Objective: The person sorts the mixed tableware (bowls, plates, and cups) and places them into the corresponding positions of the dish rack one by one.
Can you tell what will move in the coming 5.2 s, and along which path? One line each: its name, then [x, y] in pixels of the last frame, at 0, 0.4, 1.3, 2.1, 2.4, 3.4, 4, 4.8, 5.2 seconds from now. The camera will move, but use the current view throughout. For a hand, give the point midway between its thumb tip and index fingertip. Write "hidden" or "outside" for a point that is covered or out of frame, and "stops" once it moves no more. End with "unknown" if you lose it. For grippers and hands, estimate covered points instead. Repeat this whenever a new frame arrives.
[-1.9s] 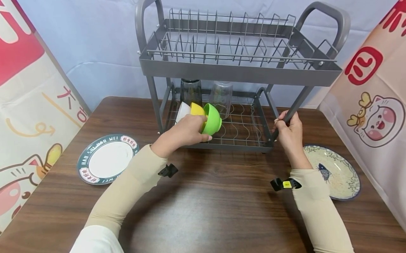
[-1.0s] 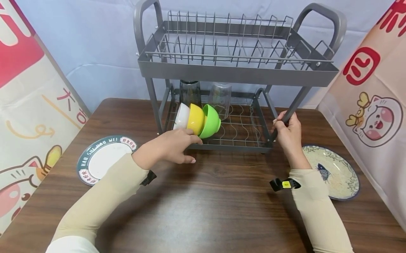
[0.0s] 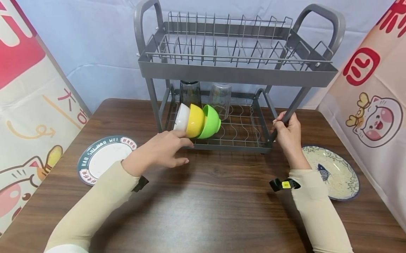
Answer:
white plate with teal lettered rim: [108, 160] [108, 160] [108, 160] [108, 160] [108, 160] [107, 160] [100, 154] [107, 145] [111, 144]
left hand: [194, 154] [186, 154] [167, 151] [150, 156] [146, 161] [133, 169] [118, 158] [109, 144] [108, 145]

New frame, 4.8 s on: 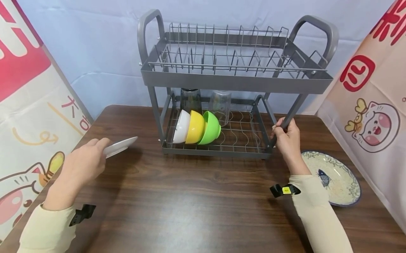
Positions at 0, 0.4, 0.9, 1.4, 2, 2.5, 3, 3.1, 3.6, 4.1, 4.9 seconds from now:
white plate with teal lettered rim: [109, 150] [113, 149] [115, 139] [115, 130] [107, 113] [99, 102] [90, 91] [88, 89] [79, 75] [79, 58] [56, 30]
left hand: [111, 149] [109, 150] [108, 146] [105, 141] [96, 131] [90, 123] [82, 116] [78, 115] [68, 105] [69, 95] [51, 78]

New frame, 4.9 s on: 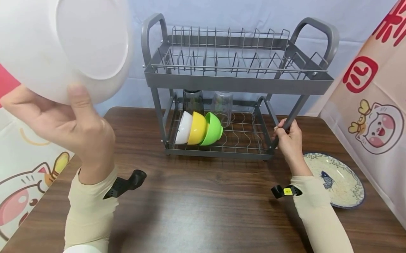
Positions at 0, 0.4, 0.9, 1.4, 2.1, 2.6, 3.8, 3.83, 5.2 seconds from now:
white plate with teal lettered rim: [65, 35] [69, 30] [87, 20] [105, 17] [142, 16] [151, 16] [164, 19] [165, 19] [172, 19]
left hand: [59, 80] [65, 76] [93, 58] [108, 49] [142, 37] [151, 37] [163, 30] [163, 30] [170, 30]

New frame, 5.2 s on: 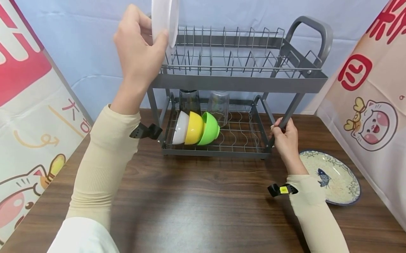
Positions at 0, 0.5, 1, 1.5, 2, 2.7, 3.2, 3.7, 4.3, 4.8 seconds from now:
left hand: [163, 29] [166, 32] [167, 31] [160, 52] [147, 74] [151, 111] [153, 117] [157, 119] [159, 115] [159, 114]

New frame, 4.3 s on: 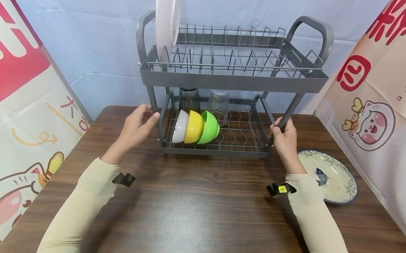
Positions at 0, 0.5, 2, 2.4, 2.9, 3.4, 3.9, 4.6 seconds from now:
right hand: [279, 124] [279, 125] [279, 125] [278, 125] [276, 126] [282, 129] [293, 140] [309, 156]

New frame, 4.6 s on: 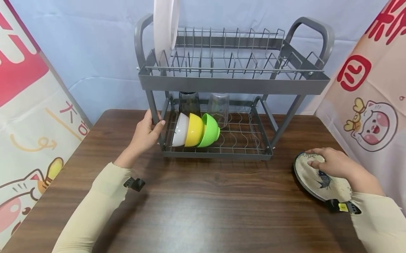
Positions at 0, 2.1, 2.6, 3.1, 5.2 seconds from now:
cream plate with blue fish design: [324, 179] hidden hidden [326, 177] [317, 170]

